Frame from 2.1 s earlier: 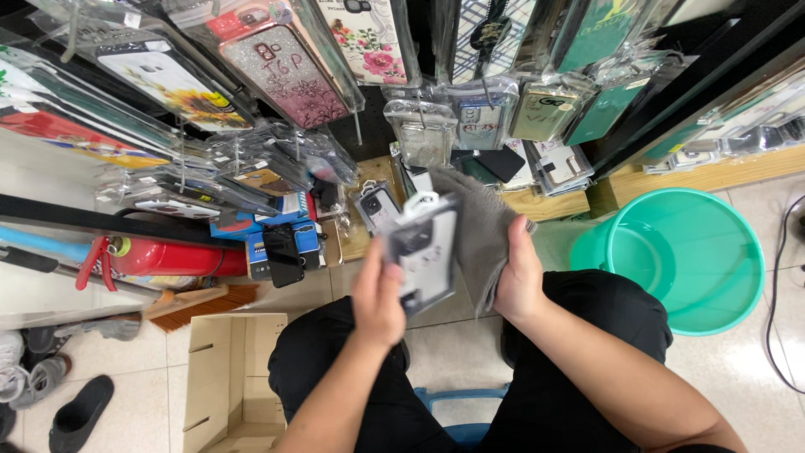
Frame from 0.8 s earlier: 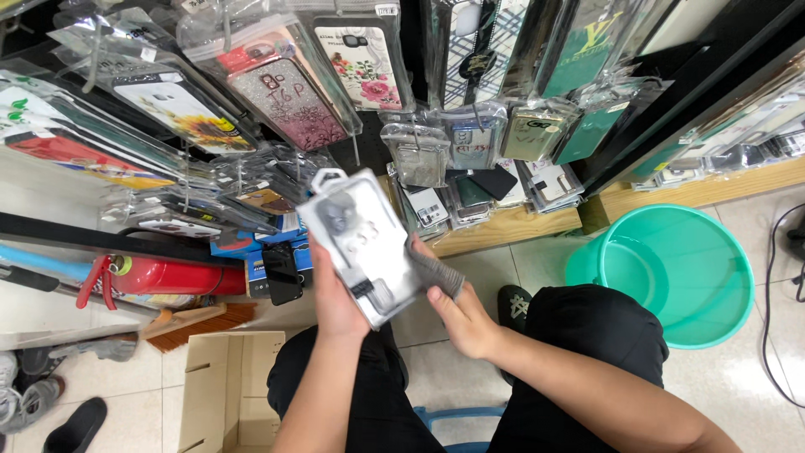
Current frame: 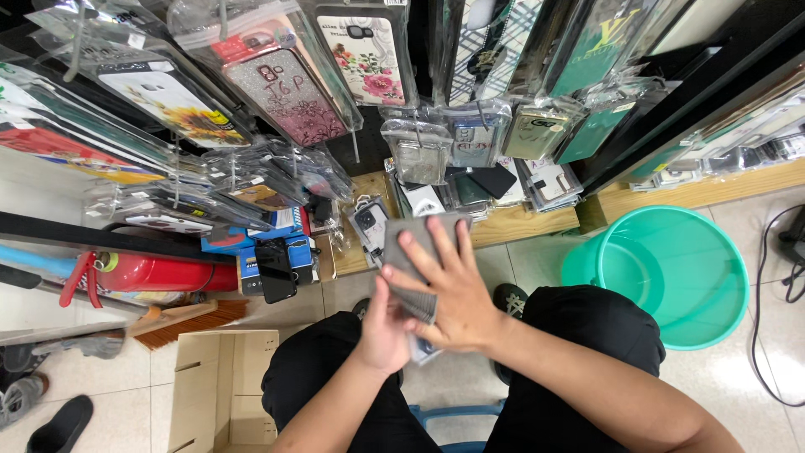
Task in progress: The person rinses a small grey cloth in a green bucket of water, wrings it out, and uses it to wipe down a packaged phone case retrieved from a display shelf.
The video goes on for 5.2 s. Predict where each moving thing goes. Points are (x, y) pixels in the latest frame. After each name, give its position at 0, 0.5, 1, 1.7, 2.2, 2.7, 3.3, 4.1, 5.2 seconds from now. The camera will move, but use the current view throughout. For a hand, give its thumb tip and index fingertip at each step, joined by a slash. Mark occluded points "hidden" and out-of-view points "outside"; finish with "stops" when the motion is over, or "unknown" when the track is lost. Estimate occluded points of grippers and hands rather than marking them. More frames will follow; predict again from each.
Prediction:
packaged clear phone case marked C53: (418, 302) (364, 252) (376, 255) (401, 262) (322, 245) (413, 285) (332, 249) (367, 237) (374, 225)
small grey cloth: (423, 262) (407, 324) (473, 262) (409, 271) (421, 314) (420, 264) (420, 340) (396, 288) (398, 269)
left hand: (379, 275)/(425, 249) (320, 257)/(350, 228) (333, 251)/(366, 216) (363, 259)/(413, 243) (280, 255)/(324, 211) (418, 283)/(391, 227) (315, 235)/(304, 208) (364, 235)/(343, 204) (357, 227)/(351, 200)
right hand: (405, 329)/(388, 270) (419, 380)/(381, 347) (507, 214)/(481, 219) (391, 337)/(366, 283) (439, 308)/(399, 289) (424, 320)/(399, 256) (435, 346)/(391, 338) (397, 340)/(375, 286) (403, 317)/(376, 264)

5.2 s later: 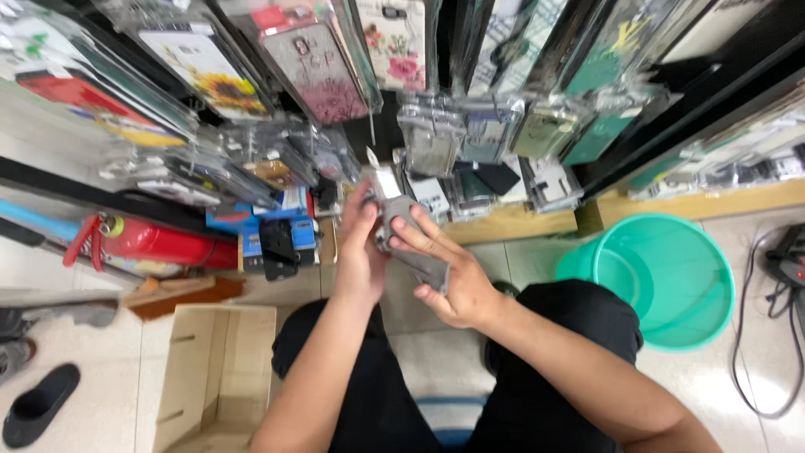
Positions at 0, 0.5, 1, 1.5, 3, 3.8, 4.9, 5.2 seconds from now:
packaged clear phone case marked C53: (389, 205) (343, 211) (419, 266) (353, 222) (301, 244) (345, 268) (313, 248) (330, 222)
small grey cloth: (413, 245) (434, 296) (414, 217) (395, 290) (408, 307) (425, 306) (413, 304) (430, 272)
left hand: (374, 204)/(367, 180) (297, 180)/(323, 167) (395, 221)/(432, 209) (309, 194)/(345, 173) (292, 277)/(265, 205) (357, 325)/(323, 217) (314, 290)/(279, 211) (283, 235)/(311, 186)
right hand: (415, 290)/(391, 241) (472, 265)/(468, 282) (396, 275)/(383, 214) (390, 341)/(361, 304) (432, 279)/(405, 278) (438, 264)/(402, 271) (425, 270)/(399, 284) (427, 316)/(402, 255)

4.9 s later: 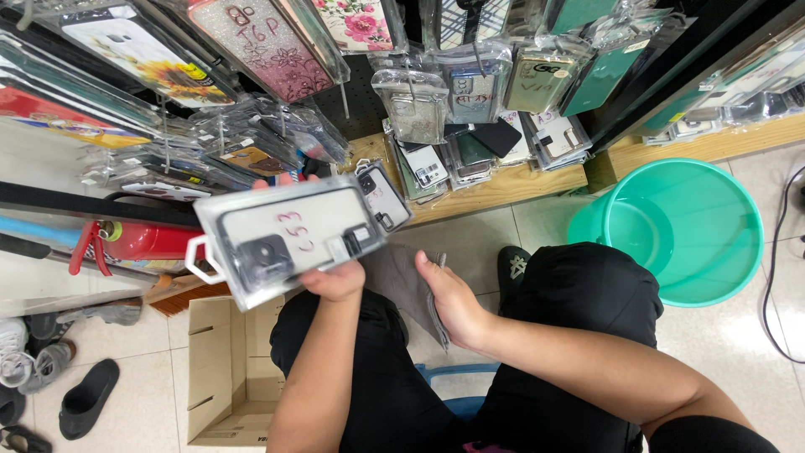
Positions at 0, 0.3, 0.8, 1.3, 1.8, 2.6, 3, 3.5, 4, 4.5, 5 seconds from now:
packaged clear phone case marked C53: (289, 239) (308, 209) (377, 214) (334, 213) (397, 231) (426, 236) (434, 246) (417, 244) (429, 252) (407, 227) (357, 206)
small grey cloth: (406, 284) (412, 253) (399, 254) (441, 212) (403, 218) (450, 232) (484, 202) (481, 227) (477, 228) (473, 237) (453, 241)
left hand: (292, 283)/(249, 203) (258, 229)/(284, 172) (326, 204)/(385, 172) (286, 194)/(321, 166) (357, 203)/(407, 182) (440, 284)/(411, 196) (450, 297)/(440, 218) (434, 290)/(416, 216) (444, 283)/(432, 229) (425, 253)/(413, 213) (388, 226)/(351, 185)
right hand: (414, 248)/(392, 264) (410, 302)/(384, 237) (387, 302)/(367, 255) (437, 241)/(428, 256) (391, 272)/(374, 219) (447, 262)/(424, 180) (525, 213)/(444, 164) (540, 211)/(437, 197) (538, 216)/(435, 199) (501, 220)/(426, 236) (470, 229)/(417, 222)

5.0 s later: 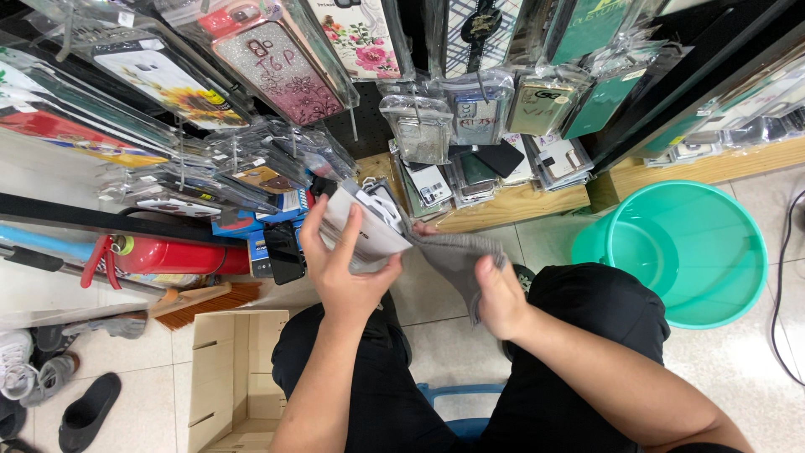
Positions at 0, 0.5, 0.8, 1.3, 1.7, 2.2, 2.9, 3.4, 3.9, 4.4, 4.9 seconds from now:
packaged clear phone case marked C53: (362, 226) (420, 247) (391, 238) (395, 239) (364, 235) (367, 236) (394, 254) (390, 259) (367, 243) (392, 248) (363, 241)
small grey cloth: (455, 262) (465, 245) (458, 260) (461, 258) (449, 254) (446, 248) (452, 217) (439, 234) (434, 249) (465, 221) (427, 253)
left hand: (392, 246)/(357, 207) (438, 272)/(423, 232) (417, 262)/(393, 223) (420, 263)/(395, 226) (398, 242)/(381, 216) (404, 244)/(387, 215) (436, 273)/(421, 227) (442, 275)/(397, 223) (410, 252)/(353, 210) (431, 265)/(395, 217) (403, 246)/(344, 210)
right hand: (472, 251)/(421, 243) (472, 241)/(439, 230) (455, 244)/(408, 235) (459, 257)/(414, 222) (447, 257)/(419, 226) (444, 255)/(423, 228) (456, 263)/(418, 205) (439, 274)/(413, 223) (442, 284)/(409, 242) (491, 253)/(437, 195) (428, 288)/(403, 240)

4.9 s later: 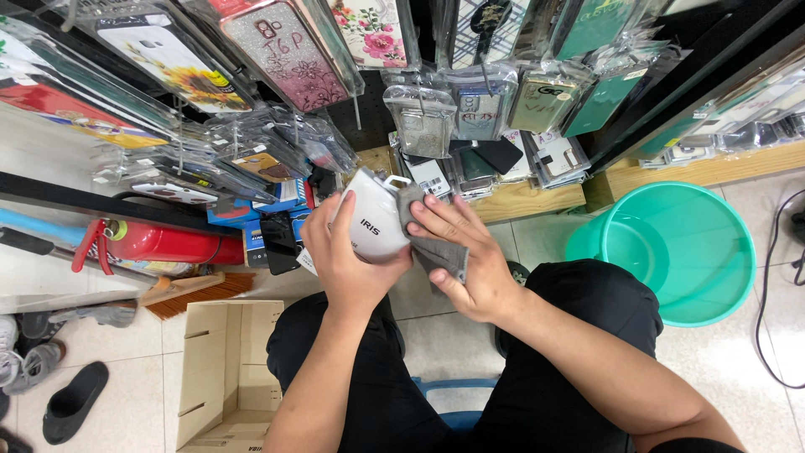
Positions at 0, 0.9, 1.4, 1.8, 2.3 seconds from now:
packaged clear phone case marked C53: (367, 226) (416, 271) (343, 220) (350, 228) (399, 238)
small grey cloth: (433, 239) (420, 219) (379, 291) (452, 240) (464, 216)
left hand: (407, 233)/(350, 194) (391, 226)/(421, 207) (284, 213)/(352, 174) (315, 184)/(334, 177) (353, 204)/(372, 219)
right hand: (433, 273)/(408, 226) (408, 283)/(386, 218) (378, 358)/(345, 319) (473, 187)/(440, 191) (509, 168)/(473, 183)

